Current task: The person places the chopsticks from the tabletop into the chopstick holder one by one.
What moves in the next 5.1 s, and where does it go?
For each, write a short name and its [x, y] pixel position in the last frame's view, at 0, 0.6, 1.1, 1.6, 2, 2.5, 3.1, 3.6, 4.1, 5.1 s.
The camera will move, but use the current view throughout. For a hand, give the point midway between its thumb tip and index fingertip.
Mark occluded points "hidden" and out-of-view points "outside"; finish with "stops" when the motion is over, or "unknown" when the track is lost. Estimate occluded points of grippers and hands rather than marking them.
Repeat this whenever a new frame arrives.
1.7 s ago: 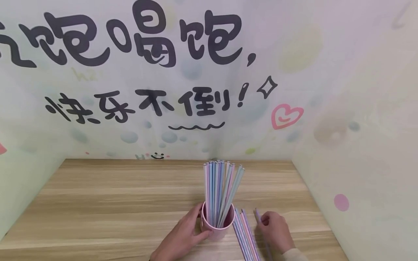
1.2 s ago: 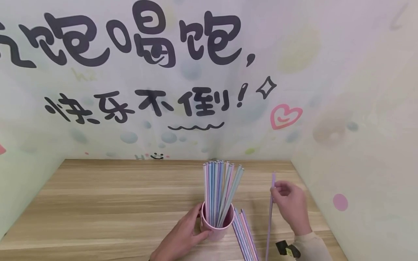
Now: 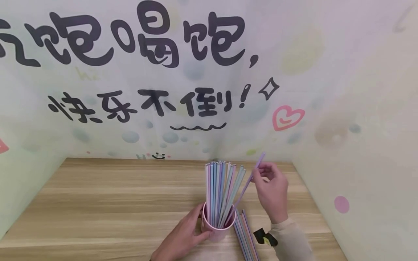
purple chopstick: [248, 183] [235, 195] [234, 196] [234, 196] [234, 196] [234, 196] [234, 196] [234, 196] [234, 196] hidden
purple chopstick: [251, 236] [251, 236] [251, 236] [251, 236] [251, 236] [254, 236] [265, 237] [273, 219] [268, 192] [236, 196]
right hand: [253, 169] [239, 186] [248, 196] [248, 216] [249, 224] [251, 228] [261, 228] [273, 199] [275, 172] [239, 188]

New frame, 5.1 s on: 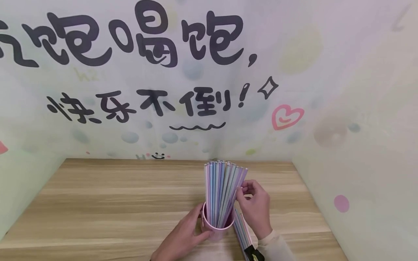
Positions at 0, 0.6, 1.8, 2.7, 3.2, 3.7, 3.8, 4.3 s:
pink chopstick: hidden hidden [250, 238] [264, 237] [265, 217] [267, 185] [266, 183] [240, 190]
right hand: [239, 187] [239, 195] [247, 226] [259, 224] [269, 188] [279, 164] [278, 161] [247, 174]

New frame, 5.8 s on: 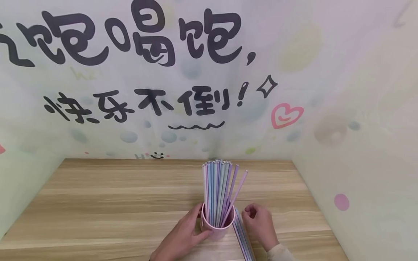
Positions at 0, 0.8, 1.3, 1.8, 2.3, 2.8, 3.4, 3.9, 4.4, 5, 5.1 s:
orange chopstick: hidden [249, 239] [252, 240] [260, 239] [268, 220] [269, 184] [241, 191] [235, 197] stops
right hand: [243, 213] [243, 224] [247, 227] [257, 224] [273, 187] [284, 160] [253, 170] [242, 183] [244, 199] [242, 225] [242, 226]

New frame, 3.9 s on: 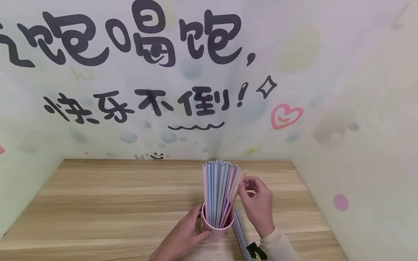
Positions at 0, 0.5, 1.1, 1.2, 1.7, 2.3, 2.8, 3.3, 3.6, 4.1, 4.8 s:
blue chopstick: [245, 235] [245, 235] [245, 235] [245, 235] [248, 235] [266, 217] [265, 179] [239, 190] [234, 196] stops
right hand: [241, 183] [244, 199] [242, 225] [242, 226] [246, 228] [269, 192] [272, 167] [244, 177] [237, 187] [242, 198] [240, 226]

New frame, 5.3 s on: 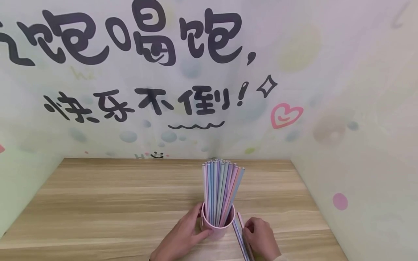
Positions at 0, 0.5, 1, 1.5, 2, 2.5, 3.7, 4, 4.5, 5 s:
pink chopstick: [246, 237] [251, 239] [259, 232] [265, 197] [239, 189] [234, 195] stops
blue chopstick: [242, 239] [242, 239] [242, 239] [242, 239] [242, 239] [242, 239] [243, 239] [246, 237] [266, 235] [268, 219]
right hand: [244, 229] [247, 234] [256, 217] [274, 172] [245, 175] [239, 186] [237, 224] [242, 226] [262, 221] [270, 191]

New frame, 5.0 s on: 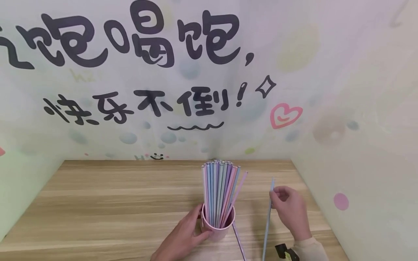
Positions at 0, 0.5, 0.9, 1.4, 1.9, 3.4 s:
blue chopstick: [268, 219] [265, 184] [248, 182] [232, 197] stops
right hand: [270, 191] [276, 162] [259, 161] [236, 184] [240, 198] unknown

